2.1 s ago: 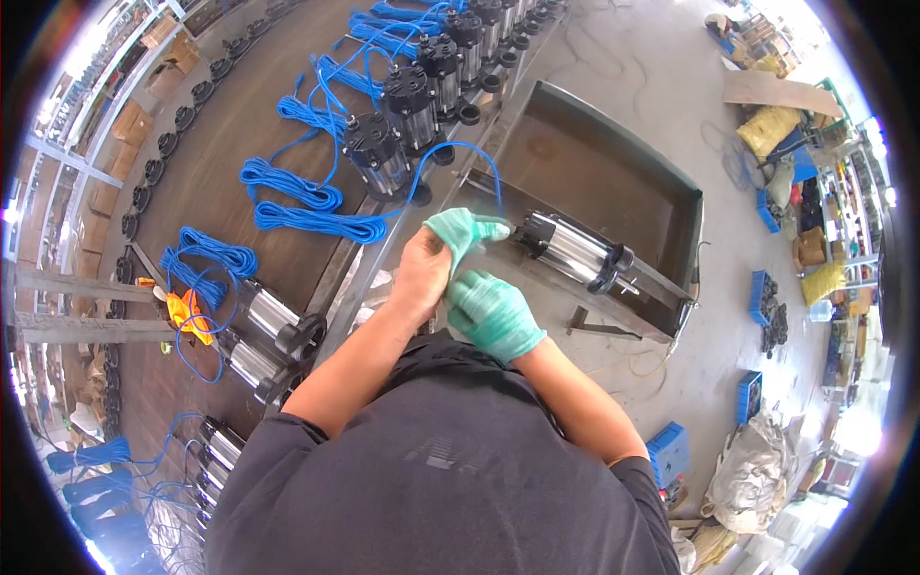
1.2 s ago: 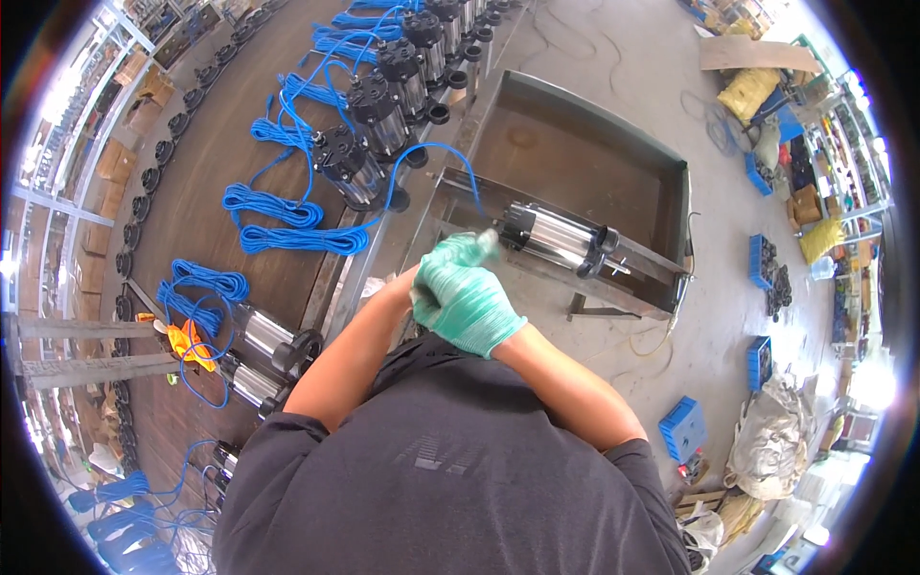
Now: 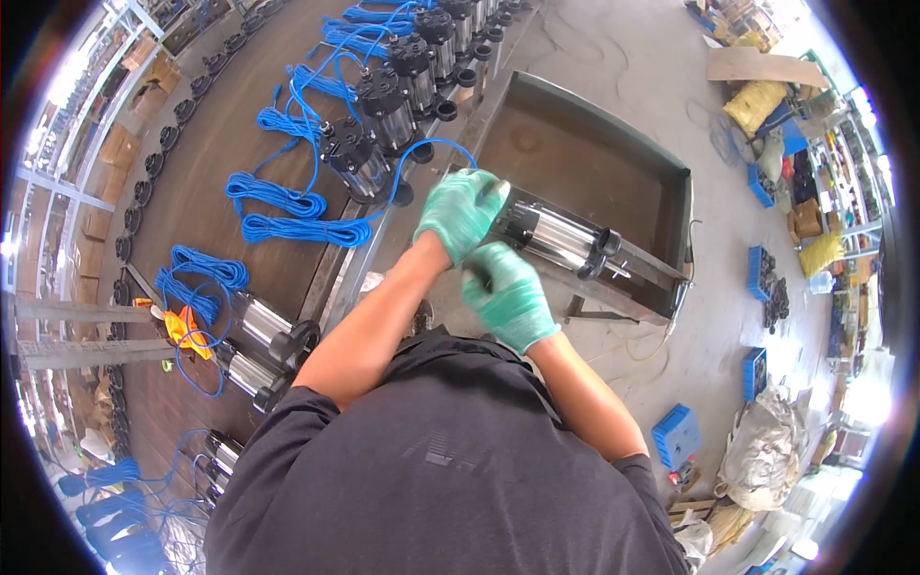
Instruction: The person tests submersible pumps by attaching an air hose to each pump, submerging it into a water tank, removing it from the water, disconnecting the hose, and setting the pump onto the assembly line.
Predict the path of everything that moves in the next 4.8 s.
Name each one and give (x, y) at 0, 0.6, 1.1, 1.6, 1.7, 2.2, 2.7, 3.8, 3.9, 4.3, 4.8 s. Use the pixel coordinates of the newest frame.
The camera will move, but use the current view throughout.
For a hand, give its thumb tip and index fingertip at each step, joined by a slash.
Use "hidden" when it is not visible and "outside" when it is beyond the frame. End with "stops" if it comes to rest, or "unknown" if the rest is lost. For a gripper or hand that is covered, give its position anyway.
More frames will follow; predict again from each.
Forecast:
steel and black submersible pump with blue cable: (561, 240) (561, 240) (561, 240) (561, 240) (561, 240) (554, 240) stops
air hose with metal chuck: (677, 306) (677, 306) (677, 306) (677, 306) (677, 306) (677, 306) (677, 306) (677, 306) (671, 318) (683, 290) (627, 306)
left hand: (505, 183)/(496, 184) (523, 237)/(515, 200) (423, 168)/(477, 167) (441, 176)/(479, 174) (446, 179)/(481, 179) (512, 232)/(493, 212) (505, 239)/(484, 216) (498, 238)/(476, 215) (501, 239)/(481, 216) stops
right hand: (468, 275)/(470, 263) (445, 296)/(445, 296) (476, 279)/(481, 266) (474, 316)/(479, 305) (479, 316)/(480, 307) (623, 285)/(629, 281) (602, 266)/(594, 275) (657, 309)/(667, 310) (655, 326)/(669, 331) (671, 282)/(681, 284) (621, 283)/(615, 278)

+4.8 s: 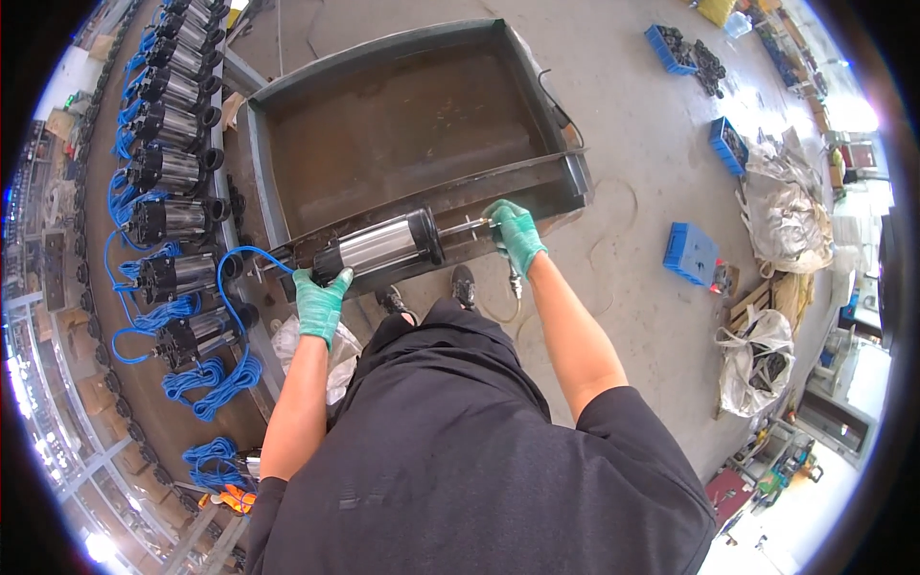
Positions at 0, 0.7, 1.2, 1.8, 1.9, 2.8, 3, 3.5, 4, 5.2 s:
steel and black submersible pump with blue cable: (378, 246) (377, 247) (376, 245) (382, 246) (382, 248) (395, 243) stops
air hose with metal chuck: (509, 253) (503, 250) (518, 245) (590, 165) (596, 178) (582, 189) stops
metal T-handle air valve adapter: (267, 267) (267, 267) (267, 267) (267, 267) (267, 267) (288, 256) (292, 254) (303, 279) (312, 275) (318, 271)
left hand: (349, 271)/(323, 267) (351, 271)/(322, 269) (349, 271)/(322, 269) (353, 270)/(324, 264) (338, 271)/(316, 254) (266, 256)/(265, 253) (270, 251)/(277, 257) (283, 276)/(290, 278) (294, 267)/(299, 276) (306, 279)/(310, 258)
right hand: (498, 212)/(486, 216) (493, 211)/(484, 215) (502, 209)/(498, 205) (580, 151)/(593, 151) (582, 151)/(594, 153) (410, 190)/(418, 186) stops

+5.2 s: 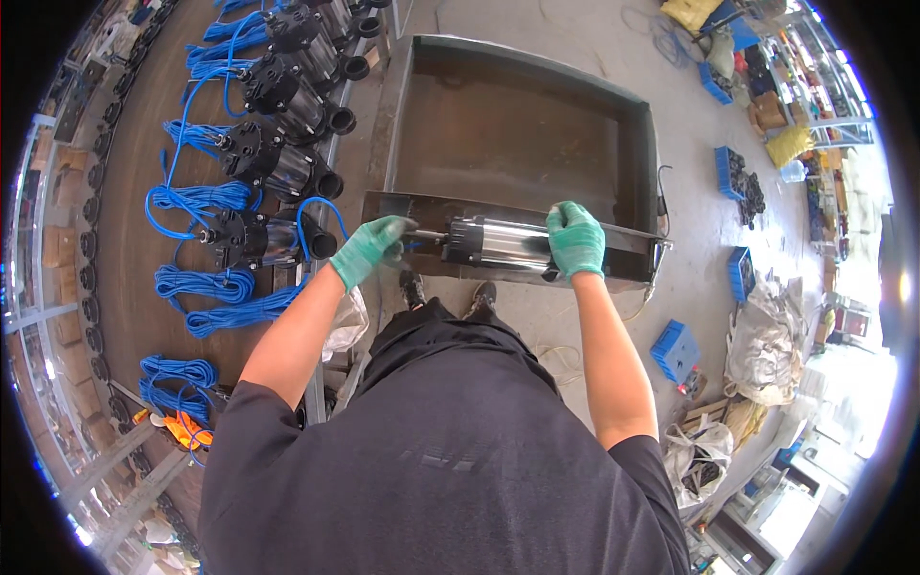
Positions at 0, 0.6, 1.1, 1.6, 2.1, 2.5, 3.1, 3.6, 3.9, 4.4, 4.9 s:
air hose with metal chuck: (657, 267) (657, 267) (657, 267) (657, 267) (657, 267) (657, 267) (657, 267) (657, 267) (657, 267) (649, 269) (608, 239)
metal T-handle air valve adapter: (423, 234) (419, 234) (415, 233) (415, 232) (415, 234) (417, 233) (415, 234) (405, 232) stops
left hand: (404, 236)/(412, 217) (399, 213)/(409, 229) (408, 237)/(409, 217) (404, 245)/(406, 237) (405, 234)/(399, 242) (409, 234)/(397, 215) (402, 238)/(399, 226) (388, 247)/(384, 231) (385, 241)/(380, 225) (375, 245)/(354, 206) (515, 268)/(497, 215)
right hand: (557, 209)/(560, 211) (555, 209)/(559, 210) (555, 210)/(558, 212) (553, 209)/(557, 211) (553, 210)/(556, 211) (553, 210)/(556, 211) (551, 209)/(554, 212) (542, 207)/(546, 214) (540, 208)/(544, 214) (645, 276)/(652, 285) (574, 273)/(577, 263)

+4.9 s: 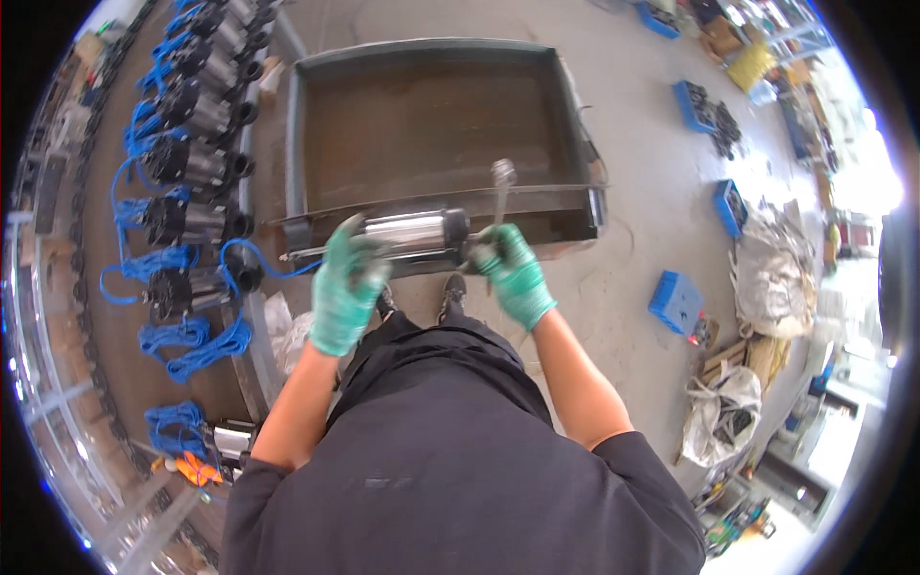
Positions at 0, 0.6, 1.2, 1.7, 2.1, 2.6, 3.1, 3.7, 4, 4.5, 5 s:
steel and black submersible pump with blue cable: (407, 236) (408, 239) (421, 241) (419, 242) (405, 235) (405, 236) (405, 236) (407, 238) (440, 195) (434, 159) (415, 166)
air hose with metal chuck: (500, 204) (293, 300) (285, 291) (287, 292) (291, 287) (539, 242) (606, 219) (583, 170) stops
metal T-handle air valve adapter: (302, 253) (306, 254) (317, 256) (316, 256) (309, 250) (309, 251) (309, 251) (308, 254) (324, 200) (359, 173) (349, 177)
left hand: (388, 263)/(358, 216) (262, 260)/(273, 264) (285, 242)/(297, 253) (289, 244)/(298, 255) (273, 256)/(283, 258) (397, 250)/(411, 251) (314, 285)/(298, 268) (314, 291)/(300, 291) (259, 296)/(251, 297) (325, 190)/(318, 198) (319, 186)/(314, 199)
right hand: (475, 251)/(478, 239) (439, 209)/(442, 197) (459, 201)/(452, 197) (462, 206)/(446, 198) (452, 205)/(443, 188) (540, 278)/(543, 270) (604, 235)/(612, 236) (459, 221)/(456, 212) (522, 175)/(515, 175) (466, 142)/(470, 137) (450, 153)/(452, 138)

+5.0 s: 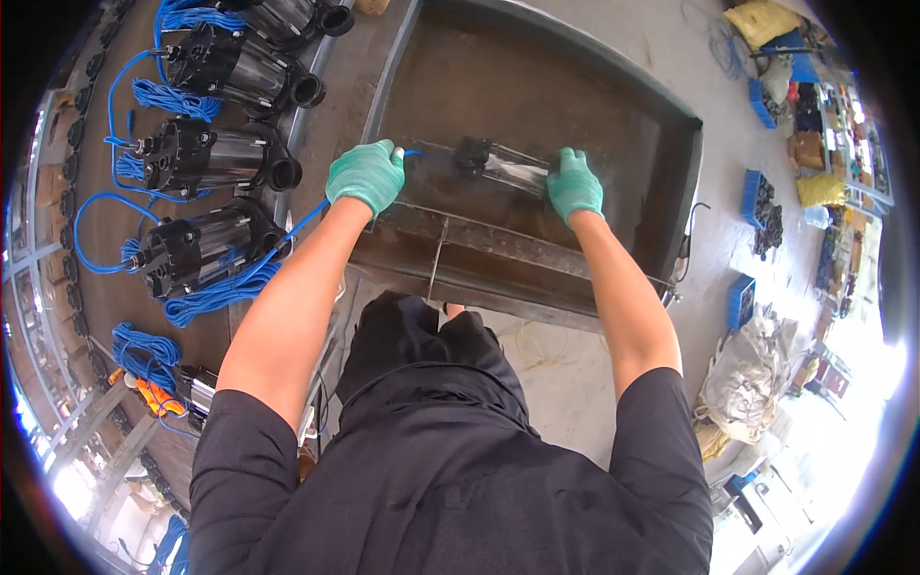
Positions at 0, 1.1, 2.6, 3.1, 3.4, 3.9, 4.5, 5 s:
left hand: (399, 149)/(385, 159) (388, 148)/(373, 151) (384, 149)/(369, 152) (382, 148)/(369, 152) (380, 148)/(366, 151) (392, 146)/(376, 151) (373, 147)/(363, 152) (377, 149)/(368, 151)
right hand: (556, 173)/(564, 157) (652, 224)/(647, 239) unknown

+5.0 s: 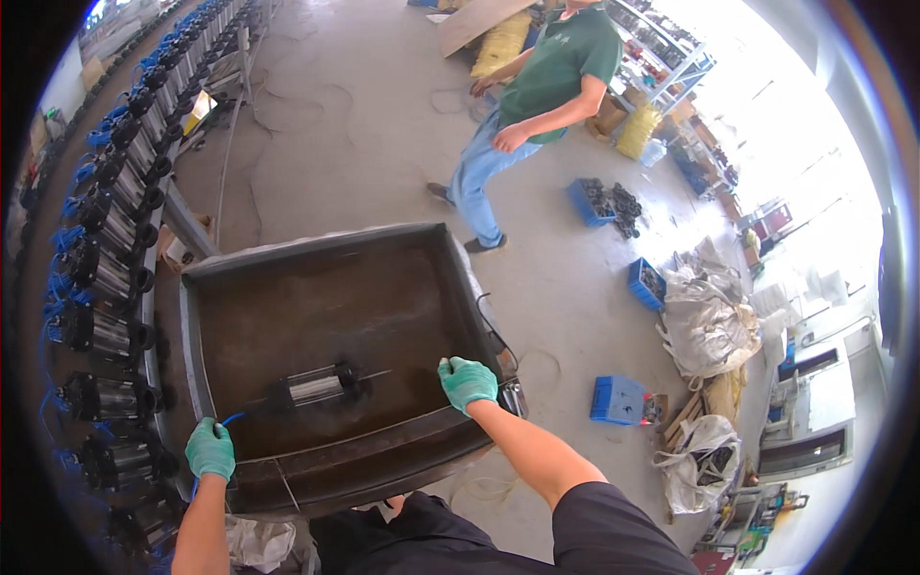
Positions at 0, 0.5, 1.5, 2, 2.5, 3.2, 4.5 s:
steel and black submersible pump with blue cable: (313, 385) (313, 385) (313, 383) (337, 379) (340, 382) (338, 390) (321, 388)
left hand: (217, 425)/(214, 428) (214, 418)/(208, 412) (266, 380)/(266, 372) (340, 361)/(335, 363) (331, 383)/(319, 382) (315, 394)/(305, 392) (297, 404)/(288, 403)

